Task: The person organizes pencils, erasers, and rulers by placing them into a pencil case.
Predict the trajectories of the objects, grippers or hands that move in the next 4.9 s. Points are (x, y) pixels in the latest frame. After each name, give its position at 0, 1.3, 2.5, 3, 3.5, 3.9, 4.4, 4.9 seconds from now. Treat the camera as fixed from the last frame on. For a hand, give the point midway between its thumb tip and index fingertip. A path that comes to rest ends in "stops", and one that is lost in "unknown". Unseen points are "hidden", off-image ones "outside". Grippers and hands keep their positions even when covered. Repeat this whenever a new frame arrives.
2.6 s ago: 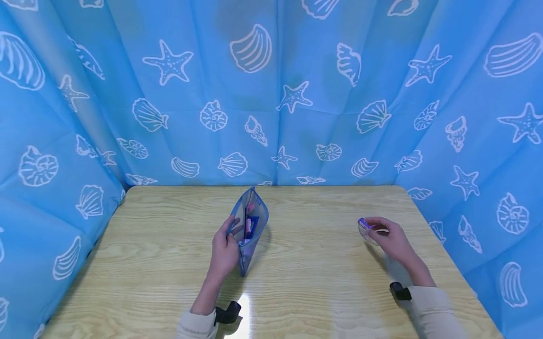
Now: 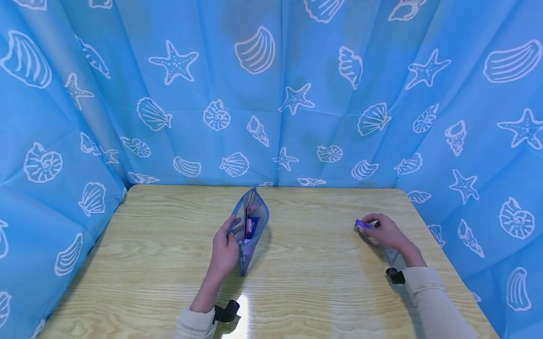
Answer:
purple eraser: (364, 224) (323, 227) (277, 213) (261, 212) (253, 223) hidden hidden hidden
right hand: (362, 224) (324, 226) (279, 212) (265, 213) (259, 219) (266, 216) (299, 222) (339, 228)

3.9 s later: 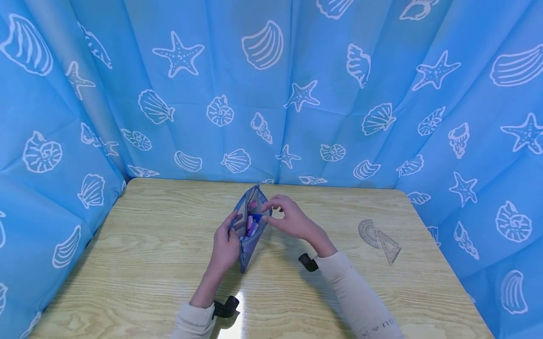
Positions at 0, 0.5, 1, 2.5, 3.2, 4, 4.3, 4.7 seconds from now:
right hand: (268, 214) (301, 220) (340, 227) (389, 239) (388, 241) (386, 241) stops

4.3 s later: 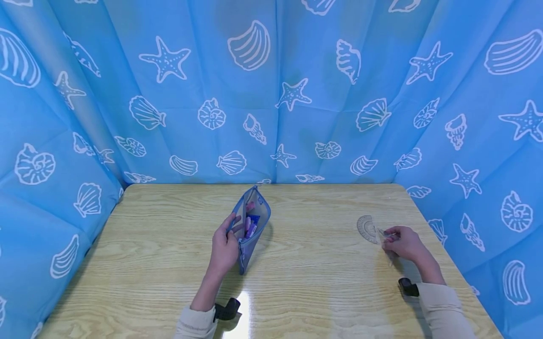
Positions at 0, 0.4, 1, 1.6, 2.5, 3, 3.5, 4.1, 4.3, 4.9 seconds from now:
clear triangle ruler: (385, 242) (383, 243) (376, 241) (358, 240) (327, 236) (315, 231) (306, 224) (292, 215) (287, 213) (276, 207)
right hand: (385, 237) (383, 235) (375, 232) (355, 230) (326, 228) (315, 222) (306, 215) (291, 205) (288, 204) (276, 198)

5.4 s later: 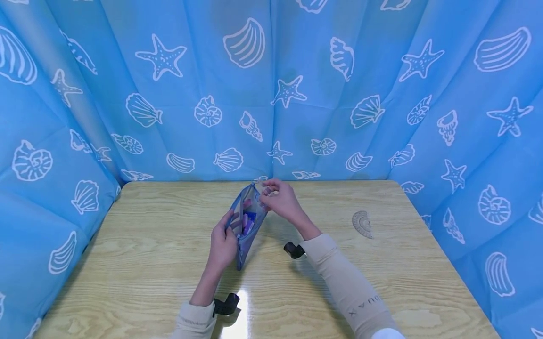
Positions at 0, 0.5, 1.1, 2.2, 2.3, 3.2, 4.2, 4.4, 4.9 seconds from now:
clear triangle ruler: (263, 197) (249, 205) (247, 214) hidden hidden hidden hidden hidden hidden
right hand: (266, 190) (256, 196) (251, 200) (322, 213) (328, 214) (368, 215) (360, 217) (359, 217) (359, 213)

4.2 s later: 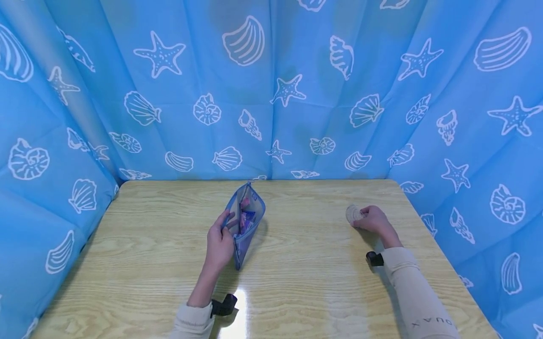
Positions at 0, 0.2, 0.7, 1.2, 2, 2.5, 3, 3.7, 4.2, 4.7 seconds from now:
clear protractor: (354, 216) (353, 215) (356, 216) (355, 217) (346, 216) (335, 215) (320, 217) (292, 215) (277, 207) (264, 201)
right hand: (359, 216) (358, 216) (358, 212) (357, 210) (350, 206) (338, 206) (324, 208) (296, 206) (279, 197) (265, 193)

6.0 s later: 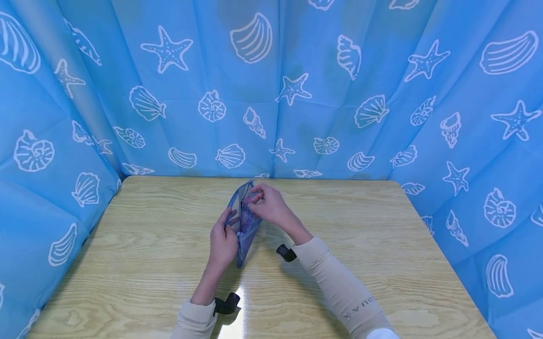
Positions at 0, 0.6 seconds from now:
right hand: (256, 197) (277, 191)

